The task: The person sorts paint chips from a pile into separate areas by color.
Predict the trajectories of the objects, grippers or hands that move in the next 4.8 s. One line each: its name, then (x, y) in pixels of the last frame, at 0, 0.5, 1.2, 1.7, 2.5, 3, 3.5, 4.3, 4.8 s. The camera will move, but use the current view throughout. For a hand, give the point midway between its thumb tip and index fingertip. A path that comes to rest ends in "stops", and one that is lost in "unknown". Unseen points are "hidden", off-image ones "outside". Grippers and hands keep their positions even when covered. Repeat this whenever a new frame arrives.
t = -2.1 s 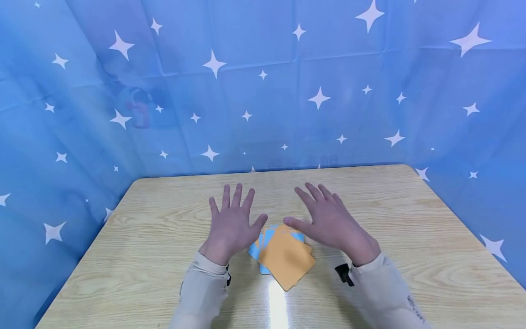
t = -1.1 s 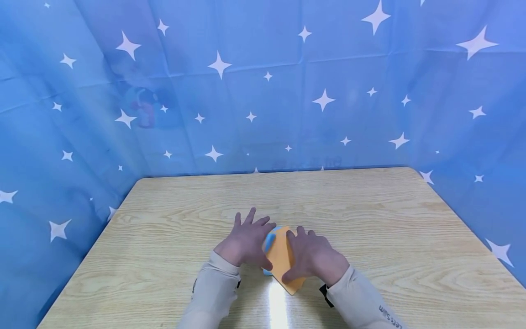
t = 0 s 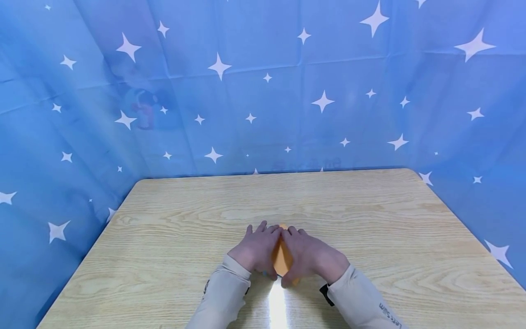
orange paint chip: (286, 255) (286, 253) (286, 231) (288, 228) (307, 230) (319, 231) (337, 234) (339, 242) (338, 244)
left hand: (286, 254) (289, 250) (288, 230) (290, 226) (310, 227) (322, 230) (340, 232) (342, 241) (339, 245)
right hand: (287, 257) (293, 253) (291, 233) (296, 229) (313, 229) (324, 231) (340, 234) (344, 244) (343, 248)

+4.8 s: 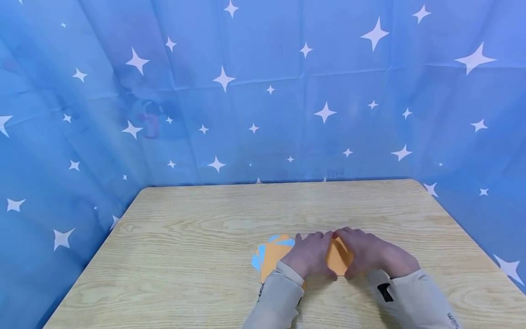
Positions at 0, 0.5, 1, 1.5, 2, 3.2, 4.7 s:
orange paint chip: (284, 264) (284, 264) (284, 264) (284, 264) (284, 264) (290, 261) (283, 246)
left hand: (342, 256) (335, 248) (308, 234) (289, 244) (290, 261) (290, 260) (284, 243)
right hand: (347, 259) (337, 249) (322, 239) (306, 248) (297, 262) (296, 260) (293, 244)

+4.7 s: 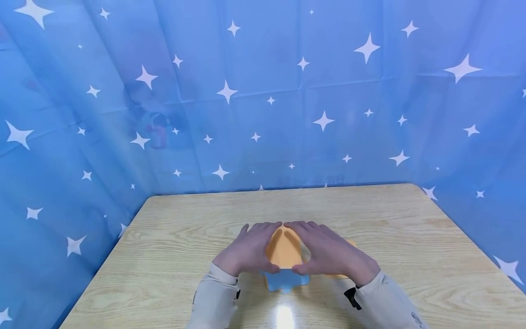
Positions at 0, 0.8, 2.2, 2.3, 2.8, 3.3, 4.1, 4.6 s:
orange paint chip: (285, 249) (242, 250) (210, 275) stops
left hand: (287, 246) (246, 249) (216, 276) (216, 275) (248, 260) (282, 258) (293, 269) (294, 269)
right hand: (295, 246) (251, 250) (223, 279) (226, 276) (269, 255) (293, 253) (296, 265) (296, 266)

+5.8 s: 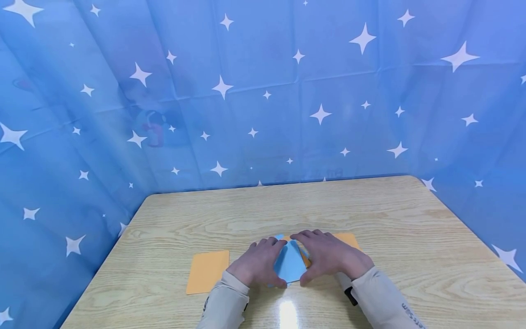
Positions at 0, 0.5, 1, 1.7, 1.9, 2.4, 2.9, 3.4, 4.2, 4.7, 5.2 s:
orange paint chip: (208, 271) (208, 271) (208, 271) (208, 271) (208, 271) (208, 271) (208, 271) (208, 271) (208, 271) (208, 271) (192, 279)
light blue paint chip: (288, 262) (288, 263) (288, 262) (288, 262) (288, 262) (289, 261) (286, 261) (286, 259) (286, 256) (282, 257) (272, 256)
left hand: (293, 264) (295, 264) (295, 265) (295, 265) (296, 265) (295, 263) (287, 261) (291, 263) (292, 255) (283, 254) (274, 259)
right hand: (301, 260) (298, 261) (299, 261) (299, 261) (298, 261) (298, 261) (299, 260) (297, 258) (295, 254) (292, 256) (282, 255)

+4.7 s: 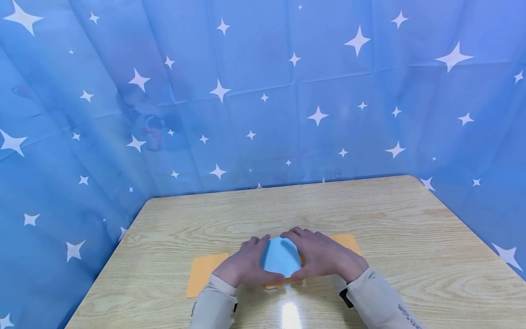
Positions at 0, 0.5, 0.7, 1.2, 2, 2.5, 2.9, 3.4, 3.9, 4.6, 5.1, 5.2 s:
orange paint chip: (209, 274) (191, 282) (190, 283) (181, 285) (181, 285) (181, 285) (178, 286) (175, 284) (173, 288) (173, 289) (174, 286) (174, 285)
light blue paint chip: (281, 259) (271, 257) (263, 258) (239, 265) (233, 270) (231, 272) stops
left hand: (282, 256) (273, 260) (266, 260) (244, 268) (236, 271) (236, 271) (201, 268) (189, 274) (188, 277) (186, 280) stops
right hand: (291, 257) (281, 257) (271, 256) (248, 263) (242, 270) (240, 272) (233, 269) (192, 276) (187, 285) (186, 284) (183, 285) (183, 288)

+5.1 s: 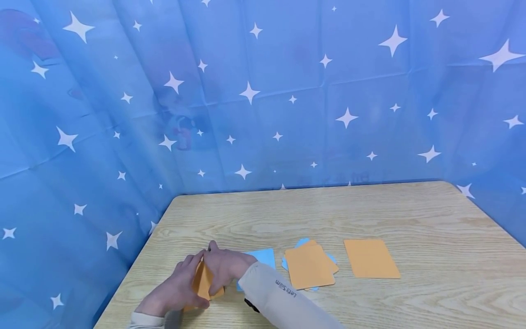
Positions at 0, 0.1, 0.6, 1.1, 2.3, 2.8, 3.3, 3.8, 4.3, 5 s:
orange paint chip: (204, 281) (204, 280) (208, 257) (251, 238) (368, 247) (384, 262) (384, 266) (375, 265) stops
left hand: (213, 278) (213, 277) (216, 255) (257, 234) (368, 245) (386, 262) (385, 267) (366, 260) (296, 246) (306, 267)
right hand: (212, 281) (212, 283) (217, 259) (259, 237) (374, 247) (391, 264) (389, 270) (378, 258) (342, 250) (316, 267)

